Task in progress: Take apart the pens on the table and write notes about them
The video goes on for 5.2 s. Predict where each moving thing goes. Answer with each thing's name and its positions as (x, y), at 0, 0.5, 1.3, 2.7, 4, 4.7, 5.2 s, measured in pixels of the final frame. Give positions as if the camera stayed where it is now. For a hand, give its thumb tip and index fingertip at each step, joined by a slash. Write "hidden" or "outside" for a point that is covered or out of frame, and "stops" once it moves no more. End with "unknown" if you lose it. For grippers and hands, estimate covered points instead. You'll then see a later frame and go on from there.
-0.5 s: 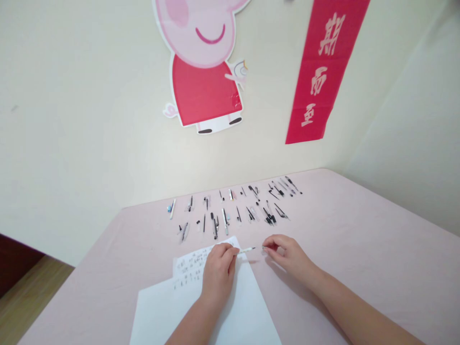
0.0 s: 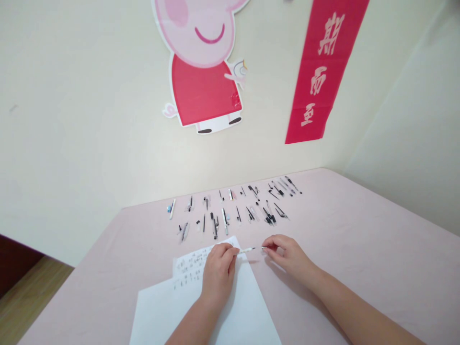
white and pale blue pen: (240, 251) (241, 251) (245, 253) (248, 256) stops
right hand: (266, 249)/(263, 251) (266, 249)/(263, 251) (262, 252)/(259, 254) (259, 251)/(261, 261) stops

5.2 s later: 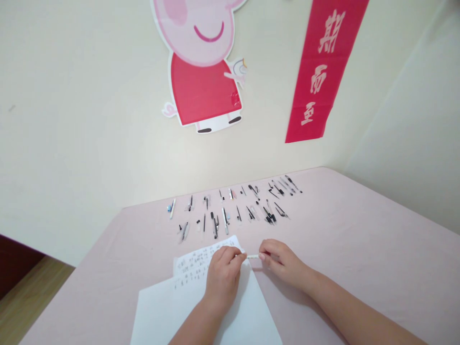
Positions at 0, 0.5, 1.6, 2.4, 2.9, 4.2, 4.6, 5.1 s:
white and pale blue pen: (251, 256) (250, 255) (274, 226) (253, 243) (252, 245) stops
left hand: (241, 259)/(248, 256) (241, 259)/(248, 257) (249, 296)/(254, 289) (255, 298)/(251, 282) (255, 296)/(251, 282) (255, 296)/(251, 280) stops
right hand: (259, 253)/(263, 262) (260, 252)/(262, 258) (267, 240)/(269, 243) (242, 256)/(240, 256) stops

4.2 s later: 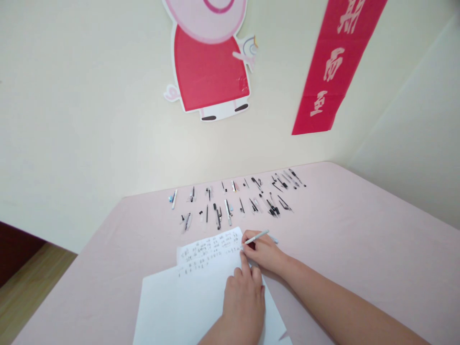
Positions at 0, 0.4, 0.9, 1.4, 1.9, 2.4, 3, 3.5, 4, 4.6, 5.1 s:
white and pale blue pen: (256, 238) (255, 238) (255, 238) (260, 240) (266, 254) (284, 239) (277, 244) (278, 246) (282, 246) (282, 232) (274, 226)
pale blue pen cap: (276, 241) (276, 241) (276, 241) (276, 241) (276, 241) hidden hidden (261, 247) (251, 249) stops
left hand: (259, 286)/(255, 270) (259, 285)/(255, 270) (259, 284)/(255, 268) (258, 284)/(256, 268) (257, 284)/(256, 273) (255, 280)/(255, 272) (258, 278)/(267, 283) (254, 260)/(253, 253) (250, 252)/(247, 249) (251, 253)/(252, 254) (251, 254)/(253, 253)
right hand: (247, 247)/(244, 249) (247, 248)/(244, 249) (248, 248)/(245, 250) (246, 243)/(241, 244) (248, 240)/(239, 239) (267, 222)/(258, 220) (272, 239)/(265, 226) (260, 242)/(259, 232) (261, 234)/(253, 230) (262, 233)/(264, 237) (264, 231)/(264, 238)

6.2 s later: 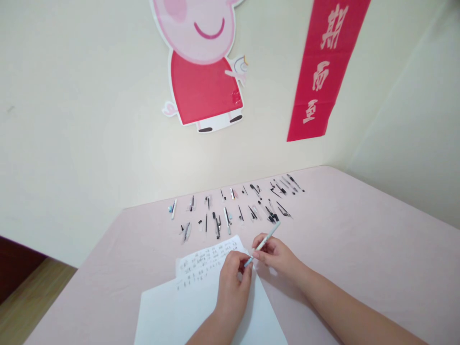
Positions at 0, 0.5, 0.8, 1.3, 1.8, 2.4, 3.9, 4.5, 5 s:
white and pale blue pen: (264, 241) (263, 240) (262, 242) (261, 240) (258, 242) (248, 245) (311, 202) (317, 203) (317, 204)
pale blue pen cap: (249, 262) (249, 259) (249, 259) (250, 258) (247, 259) (229, 251) (301, 193) (307, 194) (307, 195)
left hand: (249, 264)/(251, 264) (247, 263)/(251, 263) (247, 262)/(251, 263) (249, 262)/(252, 264) (247, 260)/(250, 263) (226, 248)/(227, 249) (262, 286)/(266, 288) stops
right hand: (253, 254)/(256, 250) (256, 247)/(256, 251) (254, 247)/(255, 252) (255, 246)/(255, 251) (270, 228)/(269, 211) (265, 240)/(264, 241) (323, 213)/(321, 215) (330, 215)/(328, 215) (330, 215)/(327, 213)

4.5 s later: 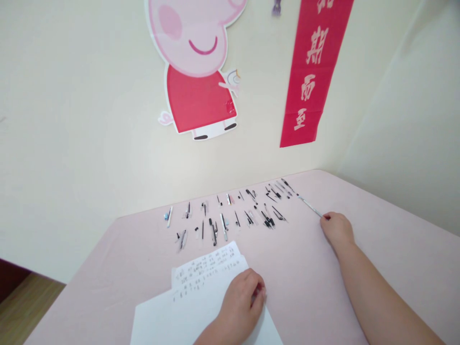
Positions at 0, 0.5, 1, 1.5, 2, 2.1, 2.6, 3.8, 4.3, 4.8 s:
clear pen barrel with black grip: (277, 214) (277, 214) (277, 214) (277, 214) (277, 214) (277, 214) (277, 214) (277, 214) (277, 217) (266, 214)
right hand: (323, 218)/(322, 218) (324, 218)/(321, 216) (271, 237)/(269, 242) (250, 262)/(250, 271) (249, 263)/(250, 271) (249, 262)/(250, 271) (252, 258)/(253, 267) (279, 226)/(278, 222) (274, 220)/(278, 222) (275, 217)/(277, 213)

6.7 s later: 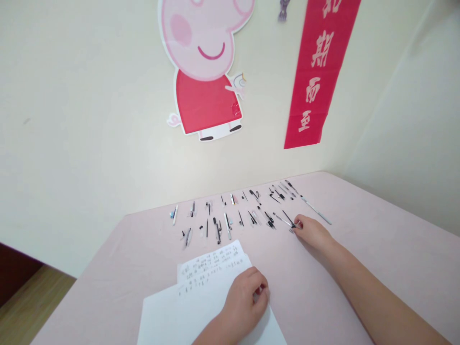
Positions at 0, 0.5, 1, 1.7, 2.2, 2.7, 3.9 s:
clear pen barrel with black grip: (285, 220) (286, 219) (237, 254) (237, 255) (235, 255) (234, 254) (226, 252)
thin black ink refill: (287, 217) (287, 217) (287, 217) (287, 217) (287, 217) (288, 217) (263, 241)
left hand: (261, 293)/(267, 295) (261, 282)/(266, 283) (253, 260)/(249, 254) (245, 254)/(247, 260) (242, 254)/(245, 258) (243, 253)/(243, 258) (235, 249)/(235, 253)
right hand: (296, 228)/(295, 226) (298, 224)/(297, 222) (256, 260)/(253, 256) (260, 254)/(253, 254) (281, 228)/(277, 229) (295, 225)/(297, 228) (278, 246)/(275, 247)

